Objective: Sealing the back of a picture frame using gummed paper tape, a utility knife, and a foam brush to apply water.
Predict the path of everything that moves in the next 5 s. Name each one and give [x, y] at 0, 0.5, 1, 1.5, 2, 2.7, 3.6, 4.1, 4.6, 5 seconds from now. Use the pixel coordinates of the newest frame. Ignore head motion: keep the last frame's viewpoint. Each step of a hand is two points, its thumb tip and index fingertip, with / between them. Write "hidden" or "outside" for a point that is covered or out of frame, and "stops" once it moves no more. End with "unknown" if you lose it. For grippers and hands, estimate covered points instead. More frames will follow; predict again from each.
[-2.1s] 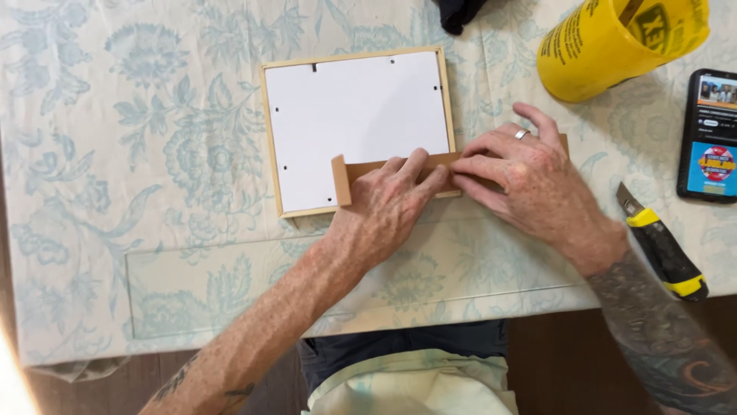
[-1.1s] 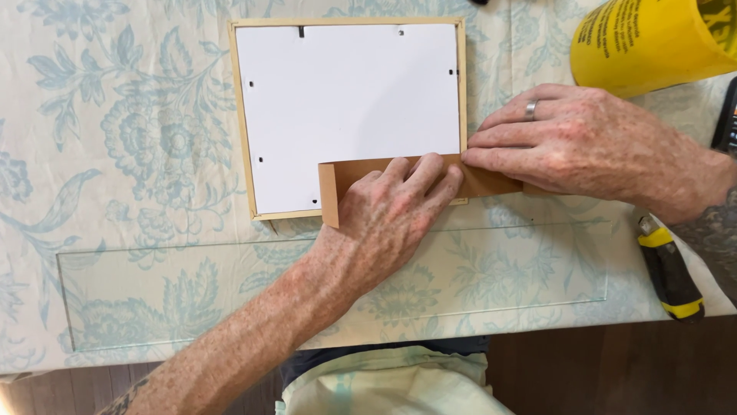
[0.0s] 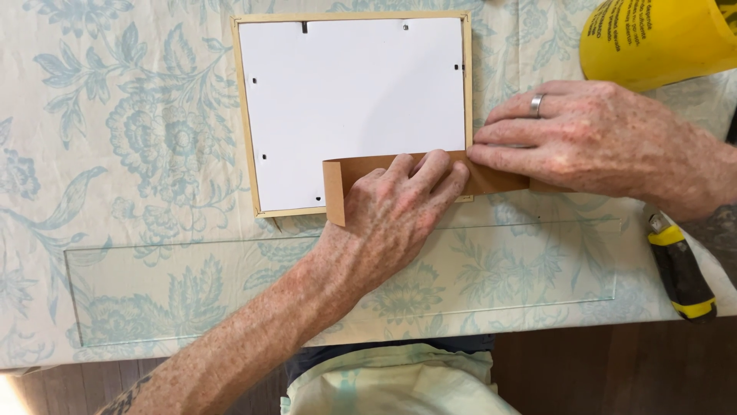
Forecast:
roll of brown gummed paper tape: [504, 180] [571, 165] [601, 166] [596, 162] [581, 207] [614, 213] [617, 207] [623, 209] [607, 197] [610, 193]
left hand: [418, 181]/[448, 168] [441, 182]/[444, 166] [468, 183]/[472, 154] [463, 218]/[473, 172] [538, 321]/[521, 280] [565, 329]/[553, 304] [562, 325]/[555, 304] [555, 332]/[551, 291] [514, 315]/[526, 286] [488, 326]/[491, 293]
right hand: [504, 154]/[474, 148] [562, 130]/[573, 80] [579, 182]/[634, 124] [597, 178]/[639, 117] [579, 206]/[575, 155] [587, 345]/[615, 303] [589, 326]/[620, 309] [584, 332]/[607, 302] [548, 332]/[592, 305] [568, 345]/[566, 303]

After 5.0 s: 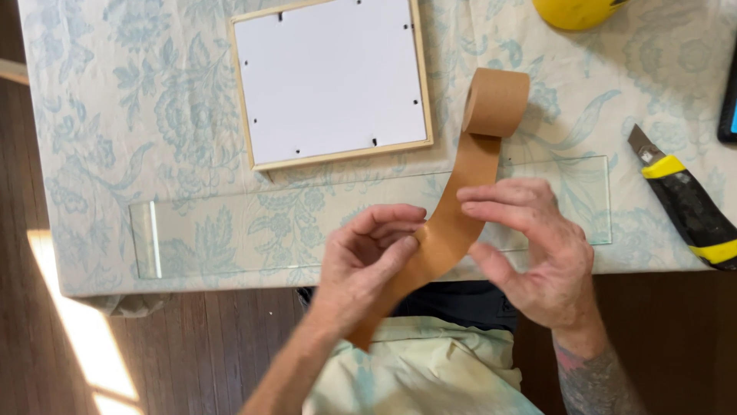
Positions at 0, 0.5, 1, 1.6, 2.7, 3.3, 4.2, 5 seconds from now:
roll of brown gummed paper tape: [496, 104] [461, 115] [455, 117] [470, 109] [478, 106] [497, 114] [507, 95] [506, 100]
left hand: [416, 242]/[420, 214] [341, 231]/[356, 207] [334, 231]/[363, 213] [392, 236]/[404, 220] [411, 221]/[414, 196] [463, 213]/[469, 195] [506, 144]/[496, 117] [497, 149]/[491, 127]
right hand: [468, 243]/[467, 207] [392, 210]/[364, 192] [369, 198]/[347, 183] [402, 222]/[407, 207] [425, 205]/[421, 203] [492, 141]/[478, 75] [527, 136]/[528, 106] [521, 139]/[530, 113]

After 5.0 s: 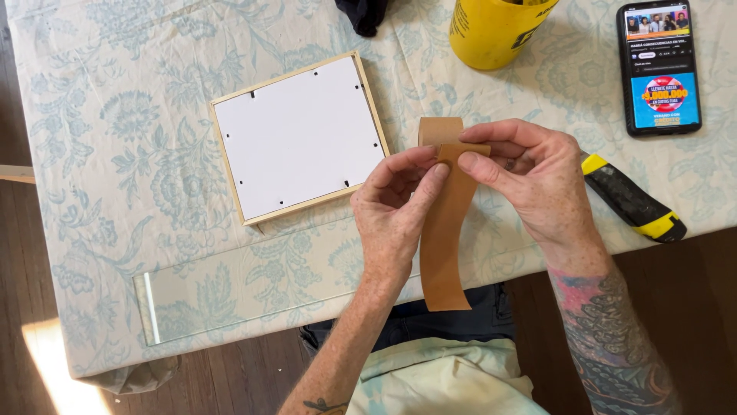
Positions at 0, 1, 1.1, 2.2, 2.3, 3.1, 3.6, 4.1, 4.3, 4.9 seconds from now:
left hand: [442, 171]/[433, 155] [444, 171]/[436, 161] [444, 171]/[434, 161] [451, 180]/[446, 171] [450, 180]/[446, 173] [446, 182]/[439, 173] [433, 181]/[427, 171] [440, 185]/[434, 175] [441, 185]/[436, 176] [446, 189]/[444, 183]
right hand: [461, 161]/[464, 139] [460, 164]/[463, 144] [460, 164]/[463, 145] [458, 159]/[452, 162] [457, 158]/[452, 163] [461, 160]/[457, 161] [468, 172]/[467, 162] [458, 168]/[456, 165] [463, 165]/[457, 165] [486, 171]/[478, 171]

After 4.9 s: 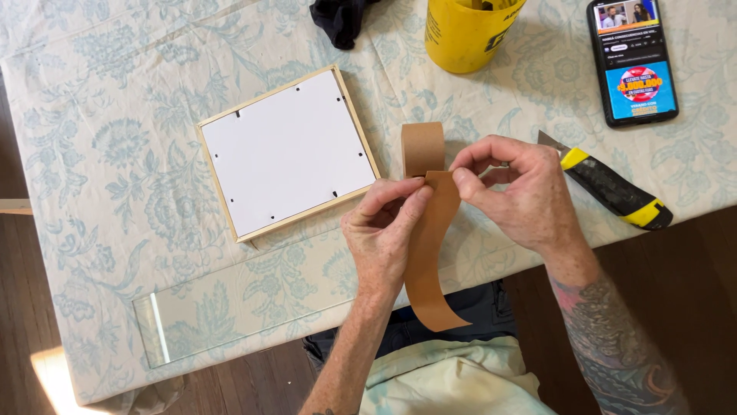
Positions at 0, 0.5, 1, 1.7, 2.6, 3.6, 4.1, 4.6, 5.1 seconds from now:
left hand: [426, 193]/[423, 187] [416, 191]/[411, 183] [415, 192]/[410, 185] [413, 203]/[407, 190] [428, 194]/[427, 188] [417, 181]/[405, 170] [428, 189]/[418, 180] [436, 196]/[430, 187] [416, 190]/[403, 172]
right hand: [463, 173]/[456, 173] [458, 175]/[453, 172] [451, 176]/[442, 167] [431, 182]/[432, 180] [433, 178]/[433, 172] [446, 172]/[459, 146] [434, 169]/[440, 159] [476, 177]/[475, 175] [450, 171]/[451, 168]

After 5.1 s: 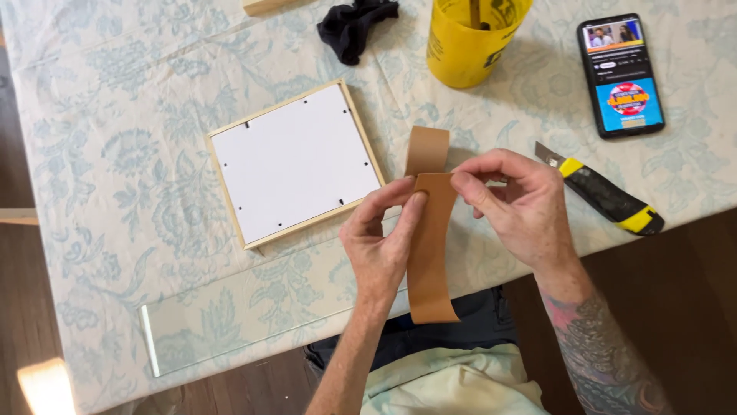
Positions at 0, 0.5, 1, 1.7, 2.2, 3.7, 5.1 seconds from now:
roll of brown gummed paper tape: [428, 151] [428, 151] [428, 155] [433, 153] [437, 156] stops
left hand: [423, 196]/[411, 178] [412, 191]/[410, 169] [385, 185]/[389, 182] [439, 203]/[439, 200] [431, 211]/[428, 207] [414, 212]/[418, 215] [427, 224]/[428, 211]
right hand: [456, 178]/[456, 175] [454, 179]/[459, 170] [453, 186]/[455, 182] [445, 197]/[447, 192] [465, 204]/[463, 194] [489, 203]/[486, 201] [440, 216]/[444, 222]

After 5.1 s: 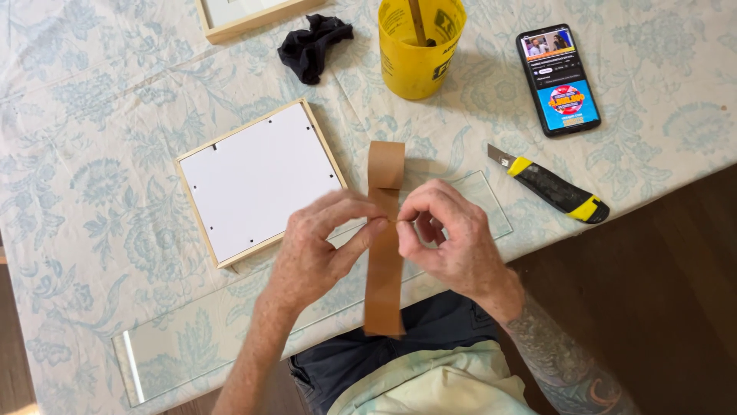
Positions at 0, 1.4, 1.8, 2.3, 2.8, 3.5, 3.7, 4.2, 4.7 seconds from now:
black and yellow utility knife: [549, 187] [477, 200] [467, 193] [464, 176] [470, 175] [474, 187] [481, 184] [499, 198] [502, 196]
left hand: [383, 226]/[382, 214] [356, 189]/[363, 187] [395, 205]/[380, 178] [392, 203]/[382, 182] [391, 206]/[390, 188] [396, 216]/[398, 200] [393, 220]/[395, 202] [385, 224]/[385, 198] [374, 223]/[375, 191]
right hand: [396, 218]/[400, 223] [465, 214]/[448, 188] [455, 204]/[443, 174] [454, 191]/[441, 159] [459, 187]/[444, 158] [466, 202]/[447, 173] [472, 201]/[456, 168] [486, 217]/[472, 182] [492, 219]/[477, 178]

